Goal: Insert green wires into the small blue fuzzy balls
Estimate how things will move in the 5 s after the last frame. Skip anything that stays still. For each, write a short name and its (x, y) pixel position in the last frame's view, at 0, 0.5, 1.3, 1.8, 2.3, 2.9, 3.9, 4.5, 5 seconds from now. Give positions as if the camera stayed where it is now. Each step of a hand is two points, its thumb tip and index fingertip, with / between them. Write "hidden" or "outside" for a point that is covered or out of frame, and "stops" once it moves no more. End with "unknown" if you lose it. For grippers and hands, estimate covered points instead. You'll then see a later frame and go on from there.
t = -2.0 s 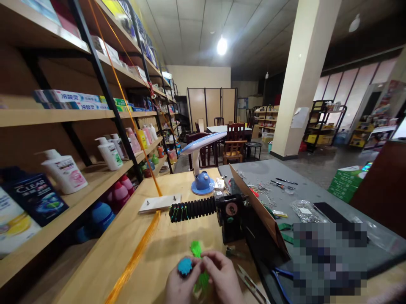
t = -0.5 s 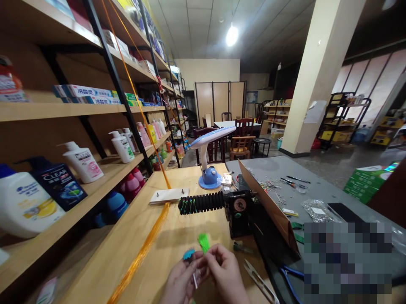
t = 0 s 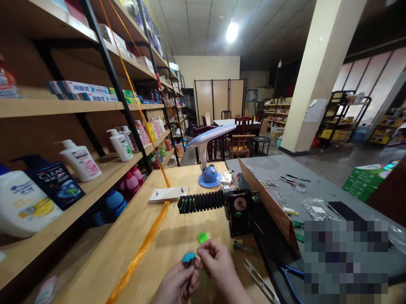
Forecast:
small blue fuzzy ball piece: (188, 258) (188, 255) (184, 254) (184, 255) (181, 258) (173, 245) (178, 251) (161, 234) (162, 235)
left hand: (197, 263)/(199, 266) (197, 259)/(196, 267) (192, 253)/(186, 268) (193, 255)/(191, 265) (196, 253)/(194, 260) (183, 246)/(185, 240) (194, 250)/(191, 253) (179, 229)/(170, 236) (179, 231)/(169, 241)
right hand: (195, 247)/(199, 254) (194, 252)/(199, 260) (195, 257)/(198, 253) (195, 255)/(197, 252) (198, 251)/(196, 249) (185, 265)/(184, 268) (192, 251)/(194, 262) (184, 251)/(187, 257) (182, 255)/(183, 260)

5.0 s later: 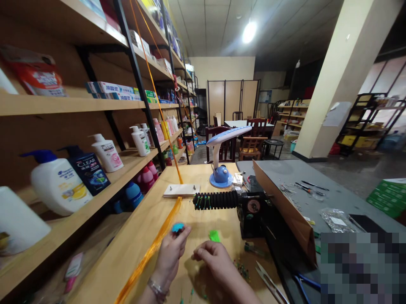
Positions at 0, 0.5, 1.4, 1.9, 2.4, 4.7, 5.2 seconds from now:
small blue fuzzy ball piece: (178, 228) (195, 256) (236, 259) (239, 259) (206, 239) (259, 293) (261, 298)
left hand: (193, 226)/(183, 235) (209, 260)/(204, 266) (232, 264)/(234, 269) (234, 263)/(236, 266) (216, 245)/(212, 251) (247, 291)/(254, 302) (252, 295)/outside
right hand: (195, 249)/(196, 255) (206, 270)/(209, 280) outside outside (206, 298)/(202, 300) unknown

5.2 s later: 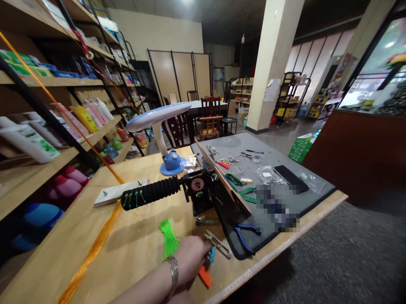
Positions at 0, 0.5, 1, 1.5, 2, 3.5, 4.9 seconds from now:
small blue fuzzy ball piece: (211, 255) (146, 234) (132, 256) (131, 256) (131, 254) (132, 255) (120, 259)
left hand: (203, 257)/(209, 261) (164, 237)/(163, 240) (145, 254)/(148, 255) (144, 253)/(148, 257) (143, 252)/(147, 259) (145, 252)/(150, 254) (140, 254)/(141, 255)

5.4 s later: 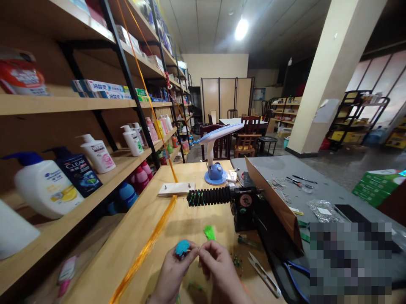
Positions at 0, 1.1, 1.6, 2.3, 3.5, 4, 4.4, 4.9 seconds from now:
small blue fuzzy ball piece: (182, 247) (188, 248) (189, 248) (188, 249) (177, 243) (195, 255) (184, 246) (191, 254)
thin green wire: (199, 249) (203, 255) (204, 254) (204, 254) (209, 249) (207, 250) (202, 248) (205, 256)
left hand: (199, 248)/(197, 249) (201, 252)/(200, 250) (201, 253)/(200, 250) (202, 254)/(201, 253) (189, 241)/(188, 241) (206, 253)/(203, 248) (201, 248)/(197, 243) (205, 254)/(204, 258)
right hand: (200, 248)/(200, 254) (203, 253)/(206, 264) (202, 253)/(206, 263) (205, 253)/(205, 262) (206, 246)/(212, 255) (205, 245)/(210, 252) (202, 249)/(203, 250) (207, 253)/(207, 262)

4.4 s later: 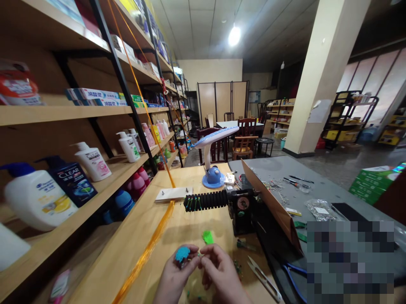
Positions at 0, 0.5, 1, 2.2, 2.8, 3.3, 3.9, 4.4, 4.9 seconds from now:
small blue fuzzy ball piece: (182, 253) (189, 262) (188, 255) (185, 253) (187, 253) (189, 256) (187, 257) (192, 254) (191, 255)
thin green wire: (200, 254) (204, 262) (206, 261) hidden hidden hidden hidden hidden hidden
orange-handled craft tool: (242, 289) (242, 289) (242, 289) (242, 289) (242, 289) (242, 289) (241, 288) (228, 266) (209, 263)
left hand: (199, 255)/(195, 250) (203, 261)/(202, 265) (199, 255)/(196, 267) (198, 254)/(196, 258) (198, 256)/(196, 261) (198, 259)/(195, 266) (198, 259)/(193, 271) (202, 256)/(199, 268) (201, 256)/(197, 269)
right hand: (200, 256)/(201, 256) (205, 260)/(205, 269) (213, 253)/(214, 263) (199, 257)/(201, 259) (196, 259)/(200, 268) unknown

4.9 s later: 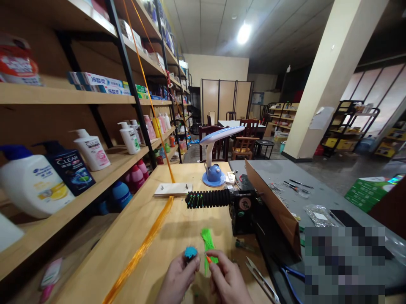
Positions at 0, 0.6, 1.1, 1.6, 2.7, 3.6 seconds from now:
small blue fuzzy ball piece: (190, 253) (193, 255) (193, 253) (198, 256) (193, 255) (203, 269)
orange-handled craft tool: (210, 262) (211, 263) (207, 262) hidden (207, 267) (216, 278)
left hand: (201, 254)/(196, 266) (205, 257)/(200, 267) (205, 256)/(198, 266) (203, 258)/(198, 268) (202, 259)/(198, 266) (215, 275)/(212, 275)
right hand: (207, 262)/(202, 260) (210, 267)/(202, 261) (207, 265)/(200, 259) (210, 268)/(202, 266) (208, 269)/(208, 278) (217, 280)/(215, 287)

